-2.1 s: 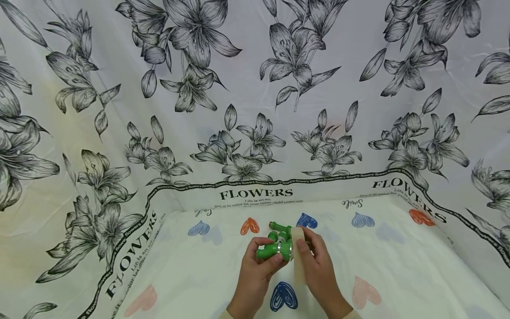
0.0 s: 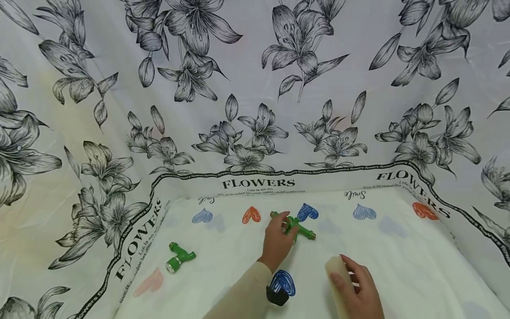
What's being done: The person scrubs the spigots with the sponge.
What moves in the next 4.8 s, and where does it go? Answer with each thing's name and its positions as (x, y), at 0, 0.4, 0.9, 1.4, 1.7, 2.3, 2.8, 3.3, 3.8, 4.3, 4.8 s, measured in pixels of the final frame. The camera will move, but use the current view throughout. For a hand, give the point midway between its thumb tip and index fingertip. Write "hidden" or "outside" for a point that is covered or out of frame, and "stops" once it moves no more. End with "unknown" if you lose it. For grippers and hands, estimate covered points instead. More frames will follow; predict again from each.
beige sponge: (338, 276) (332, 274) (324, 264) (285, 239) (276, 238) (292, 229) (278, 238) (280, 238) (290, 232) (276, 240) (278, 240)
green spigot: (300, 229) (299, 230) (294, 225) (276, 215) (271, 212) (274, 232) (269, 216) (269, 217) (272, 232) (269, 217) (269, 217)
left hand: (289, 220) (292, 235) (284, 218) (267, 206) (262, 207) (265, 216) stops
right hand: (334, 263) (327, 262) (318, 251) (278, 228) (268, 230) (283, 218) (272, 230) (273, 231) (282, 224) (268, 235) (270, 236)

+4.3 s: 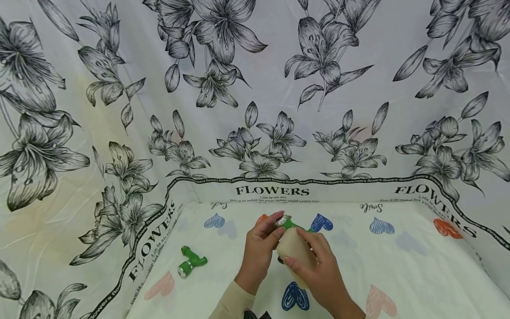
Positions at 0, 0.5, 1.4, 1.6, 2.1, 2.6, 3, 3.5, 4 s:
beige sponge: (294, 249) (295, 249) (295, 247) (286, 255) (300, 245) (298, 248) (288, 257) (298, 259) (309, 247)
green spigot: (287, 224) (287, 225) (286, 229) (284, 228) (286, 234) (287, 232) (281, 230) (281, 234) (289, 241)
left hand: (279, 222) (280, 222) (277, 225) (275, 224) (277, 227) (278, 229) (275, 225) (274, 230) (280, 235)
right hand: (286, 243) (288, 244) (287, 241) (279, 251) (294, 241) (292, 244) (280, 254) (290, 252) (302, 242)

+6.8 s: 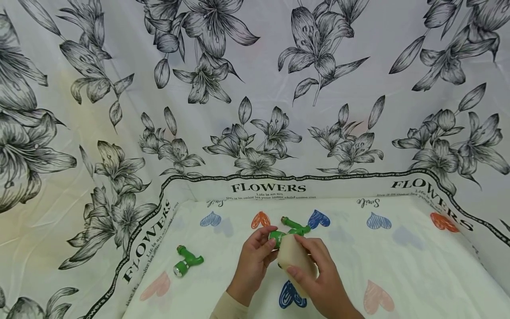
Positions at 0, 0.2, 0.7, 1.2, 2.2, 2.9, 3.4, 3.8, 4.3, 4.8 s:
beige sponge: (293, 255) (297, 251) (304, 246) (308, 244) (302, 247) (301, 251) (297, 253) (300, 247) (307, 242) (293, 253)
green spigot: (277, 237) (280, 239) (284, 245) (287, 246) (283, 244) (281, 242) (281, 244) (281, 253) (288, 253) (288, 253)
left hand: (271, 235) (272, 236) (275, 238) (275, 238) (273, 238) (272, 236) (279, 244) (292, 252) (292, 254) (288, 250)
right hand: (286, 249) (290, 245) (297, 242) (302, 239) (295, 244) (293, 245) (292, 246) (293, 242) (299, 237) (286, 247)

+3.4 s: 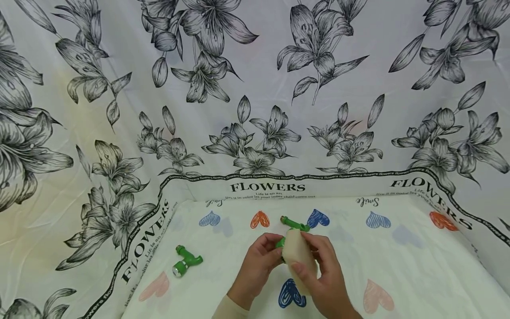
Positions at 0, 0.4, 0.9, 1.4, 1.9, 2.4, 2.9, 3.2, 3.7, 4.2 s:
beige sponge: (296, 253) (300, 247) (306, 242) (292, 253) (308, 242) (296, 253) (304, 246) (309, 243) (295, 254) (308, 243)
green spigot: (280, 244) (280, 253) (287, 253) (288, 253) (288, 253) (279, 251) (284, 253) (288, 253) (279, 252) (287, 252)
left hand: (279, 244) (291, 252) stops
right hand: (291, 246) (293, 242) (299, 237) (286, 247) (301, 237) (289, 247) (295, 241) (300, 238) (288, 246) (299, 238)

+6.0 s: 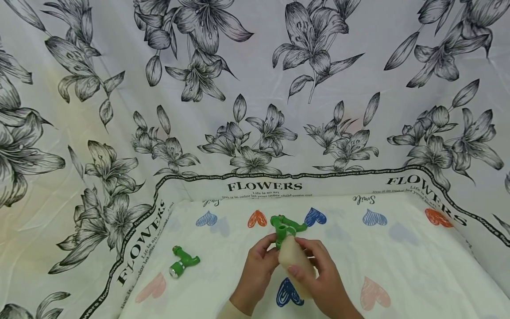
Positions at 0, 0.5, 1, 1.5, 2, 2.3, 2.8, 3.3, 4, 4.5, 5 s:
beige sponge: (293, 259) (303, 250) (296, 259) (294, 260) (307, 255) (296, 259) (298, 256) (303, 253) (307, 252) (302, 254) (309, 252)
green spigot: (281, 231) (287, 238) (284, 234) (282, 234) (290, 242) (284, 235) (278, 240) (274, 244) (280, 251) (276, 248) (283, 253)
left hand: (279, 242) (283, 248) (281, 245) (278, 243) (283, 248) (278, 246) (277, 247) (279, 247) (280, 252) (278, 250) (282, 254)
right hand: (288, 250) (297, 241) (290, 247) (287, 249) (298, 242) (291, 250) (291, 249) (296, 245) (301, 241) (295, 245) (303, 240)

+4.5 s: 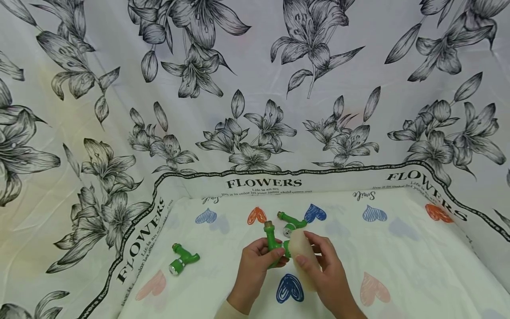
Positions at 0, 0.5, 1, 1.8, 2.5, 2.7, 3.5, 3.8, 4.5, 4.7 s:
beige sponge: (301, 252) (308, 250) (298, 253) (302, 252) (304, 255) (305, 254) (313, 250) (328, 248) (344, 250) (347, 252)
green spigot: (275, 245) (283, 252) (274, 245) (274, 245) (219, 253) (198, 269) (194, 285) (191, 288) stops
left hand: (277, 248) (282, 251) (277, 248) (275, 244) (213, 251) (192, 266) (183, 275) (210, 246) (281, 219) (286, 223)
right hand: (295, 242) (302, 238) (293, 244) (296, 242) (298, 246) (299, 246) (308, 241) (325, 239) (342, 242) (345, 244)

